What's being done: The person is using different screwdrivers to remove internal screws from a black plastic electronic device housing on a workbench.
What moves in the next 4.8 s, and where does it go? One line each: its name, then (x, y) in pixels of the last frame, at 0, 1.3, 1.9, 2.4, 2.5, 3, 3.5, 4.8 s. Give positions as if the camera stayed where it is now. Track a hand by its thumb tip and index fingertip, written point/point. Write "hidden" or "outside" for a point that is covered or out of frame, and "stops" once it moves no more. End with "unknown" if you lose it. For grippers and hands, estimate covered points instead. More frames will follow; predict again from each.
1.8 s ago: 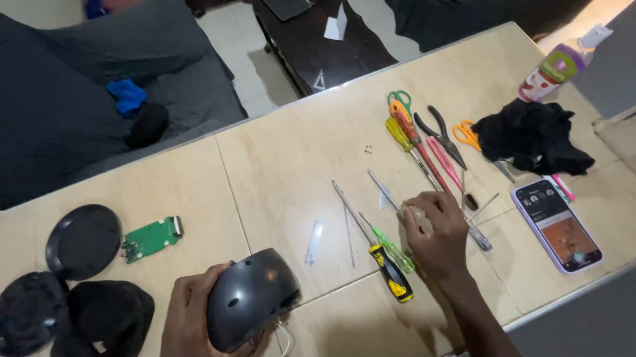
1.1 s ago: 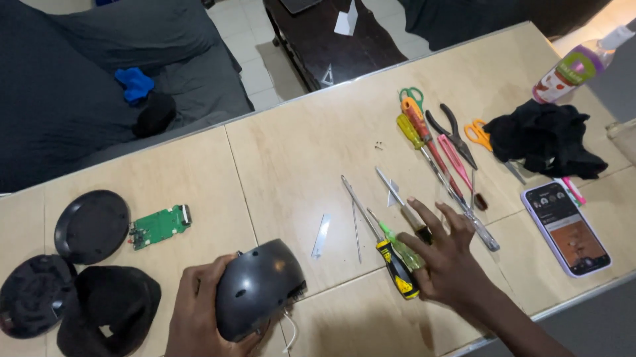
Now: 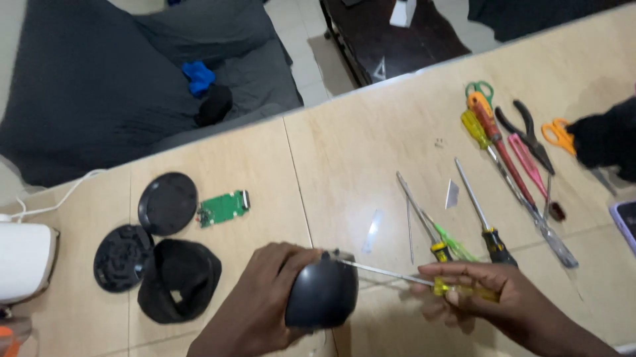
long screwdriver with translucent yellow handle: (437, 286) (402, 296) (405, 290) (402, 288) (402, 282) (402, 284) (388, 268) (393, 281)
left hand: (316, 327)/(321, 255) (321, 327)/(334, 260) (313, 324)/(334, 259) (306, 321)/(338, 258) (312, 317)/(338, 254) (329, 326)/(335, 257) (315, 320)/(323, 252) (306, 317)/(317, 257)
right hand: (447, 297)/(421, 272) (405, 310)/(377, 284) (414, 292)/(385, 278) (402, 291)/(378, 285) (396, 291)/(374, 278) (402, 274)/(390, 281) (391, 270)/(371, 269) (391, 274)/(362, 275)

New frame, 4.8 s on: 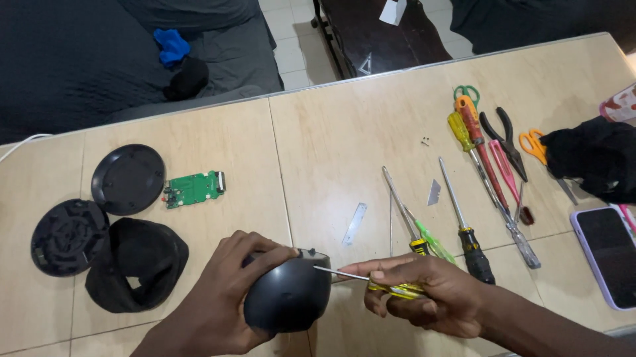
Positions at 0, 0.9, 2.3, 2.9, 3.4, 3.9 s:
black plastic device housing: (288, 292) (291, 313) (273, 284) (267, 280) (263, 289) (264, 289)
long screwdriver with translucent yellow handle: (375, 283) (374, 286) (371, 289) (367, 297) stops
left hand: (281, 319)/(299, 255) (285, 348)/(304, 271) (269, 325)/(288, 254) (252, 321)/(285, 265) (266, 320)/(275, 267) outside/(283, 272)
right hand: (374, 276)/(341, 274) (387, 294)/(359, 286) (368, 300)/(358, 271) (370, 284)/(361, 323) (381, 297)/(359, 289) (369, 285)/(352, 318)

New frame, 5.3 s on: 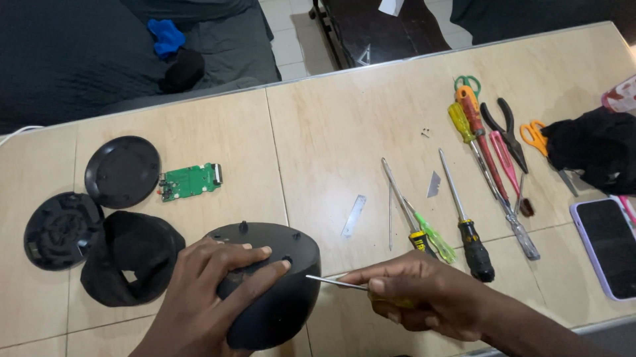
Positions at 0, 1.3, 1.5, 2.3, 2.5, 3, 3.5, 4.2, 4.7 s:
black plastic device housing: (268, 285) (285, 265) (287, 276) (278, 262) (278, 260) (273, 275) (277, 256) (287, 257) (289, 255)
long screwdriver with translucent yellow handle: (373, 291) (395, 279) (367, 275) (384, 267) (386, 269) (376, 258) (386, 252) (379, 246) (415, 255)
left hand: (288, 356)/(283, 259) (285, 285)/(311, 258) (292, 296)/(309, 259) (275, 289)/(304, 242) (275, 292)/(301, 242) (291, 309)/(288, 248) (275, 281)/(294, 240) (294, 288)/(281, 227) (305, 296)/(286, 234)
right hand: (372, 286)/(341, 284) (404, 268)/(366, 271) (382, 293)/(360, 269) (395, 269)/(372, 254) (398, 249)/(367, 287) (393, 261)/(358, 255) (394, 238)/(372, 249) (375, 253)/(366, 231) (415, 281)/(411, 239)

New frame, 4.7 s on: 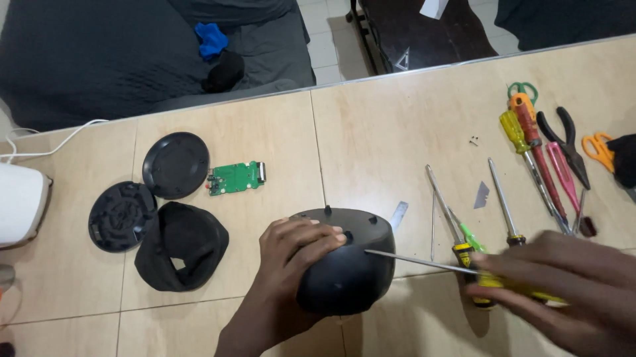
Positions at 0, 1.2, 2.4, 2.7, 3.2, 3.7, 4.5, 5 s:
black plastic device housing: (344, 262) (354, 247) (341, 237) (344, 234) (337, 278) (338, 279) (329, 259) (329, 259)
long screwdriver with translucent yellow handle: (477, 274) (433, 238) (421, 230) (427, 225) (382, 254) (384, 240) (430, 275) (456, 278)
left hand: (359, 304)/(342, 241) (336, 273)/(308, 207) (321, 283)/(305, 269) (323, 295)/(293, 255) (356, 326)/(347, 230) (364, 328)/(344, 238) (358, 296)/(340, 230) (354, 295)/(327, 218)
right hand: (476, 301)/(474, 256) (377, 292)/(386, 210) (357, 263)/(376, 233) (365, 283)/(393, 206) (360, 323)/(349, 226) (381, 296)/(345, 229) (421, 297)/(410, 258) (456, 296)/(452, 270)

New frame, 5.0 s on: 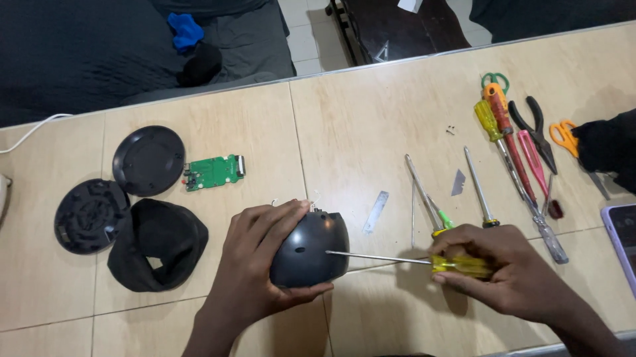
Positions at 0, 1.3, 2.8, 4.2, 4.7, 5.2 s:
black plastic device housing: (309, 250) (306, 263) (285, 314) (313, 302) (340, 291) (348, 274)
long screwdriver with translucent yellow handle: (434, 263) (421, 266) (382, 336) (394, 343) (392, 336) (389, 329)
left hand: (336, 284)/(307, 208) (327, 309)/(304, 222) outside/(309, 271) (322, 311)/(339, 275) (341, 298)/(360, 264) (351, 315)/(360, 238)
right hand: (434, 280)/(430, 255) (433, 279)/(416, 253) (405, 341)/(377, 320) (449, 350)/(413, 343) unknown

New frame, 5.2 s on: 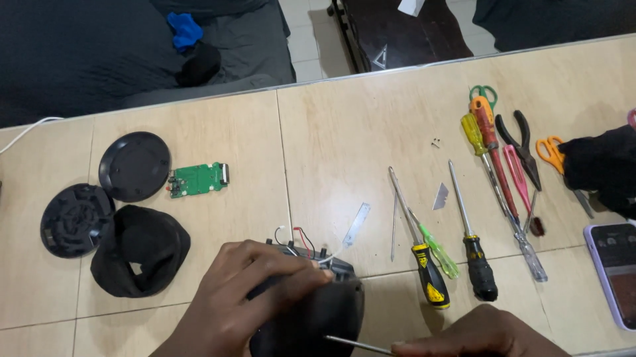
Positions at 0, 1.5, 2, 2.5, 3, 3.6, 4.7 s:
black plastic device housing: (308, 309) (316, 324) (318, 310) (321, 306) (309, 301) (304, 279) (338, 236)
long screwdriver with translucent yellow handle: (370, 347) (368, 356) (398, 326) (428, 321) (411, 312) (429, 275) (426, 230)
left hand: outside/(327, 269) (323, 355)/(337, 288) outside/(340, 268) outside/(331, 260) (334, 353)/(322, 259) (325, 327)/(286, 222) (305, 272)/(285, 211)
right hand: (563, 355)/(553, 342) outside/(394, 356) (425, 346)/(402, 327) (430, 339)/(397, 301) (411, 308)/(400, 342) (472, 295)/(431, 247) (390, 251)/(414, 255)

